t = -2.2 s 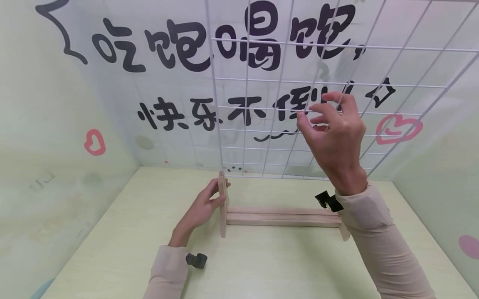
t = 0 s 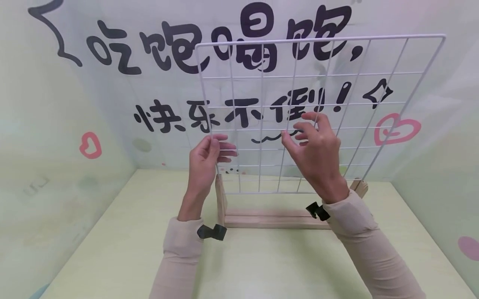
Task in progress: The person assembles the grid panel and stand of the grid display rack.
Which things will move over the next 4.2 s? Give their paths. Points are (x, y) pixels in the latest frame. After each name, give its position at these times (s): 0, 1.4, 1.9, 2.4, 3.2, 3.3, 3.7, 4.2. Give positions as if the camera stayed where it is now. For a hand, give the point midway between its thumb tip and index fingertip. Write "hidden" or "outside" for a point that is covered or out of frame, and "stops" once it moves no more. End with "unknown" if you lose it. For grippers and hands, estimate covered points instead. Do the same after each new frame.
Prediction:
white wire grid panel: (302, 121) (302, 124) (303, 122) (306, 126) (307, 129) (305, 130) (301, 134) (302, 134)
right hand: (283, 130) (363, 125) (376, 135) (367, 143) (368, 146) (368, 146) (363, 148) (363, 147)

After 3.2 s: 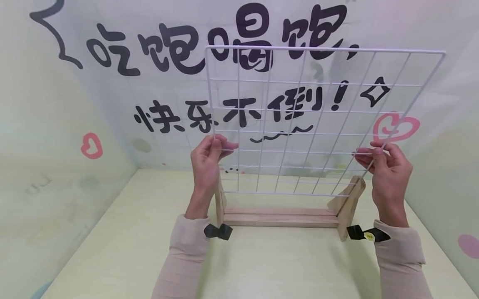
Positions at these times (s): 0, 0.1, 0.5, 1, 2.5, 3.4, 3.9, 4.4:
white wire grid panel: (302, 128) (301, 129) (297, 133) (298, 133) (293, 138) (291, 142) (293, 145) (292, 148)
left hand: (218, 140) (217, 140) (216, 144) (217, 143) (216, 150) (214, 151) (214, 154) (213, 156)
right hand: (364, 144) (364, 144) (360, 146) (359, 146) (355, 150) (354, 154) stops

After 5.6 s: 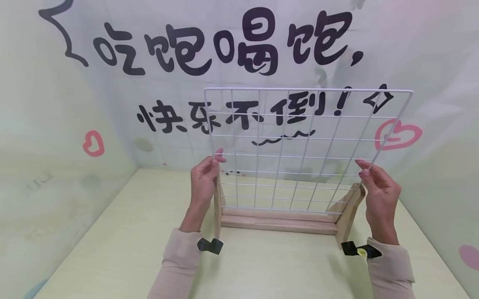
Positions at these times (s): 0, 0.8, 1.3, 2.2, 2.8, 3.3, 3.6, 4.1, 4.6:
right hand: (354, 164) (353, 166) (352, 166) (349, 169) (347, 169) stops

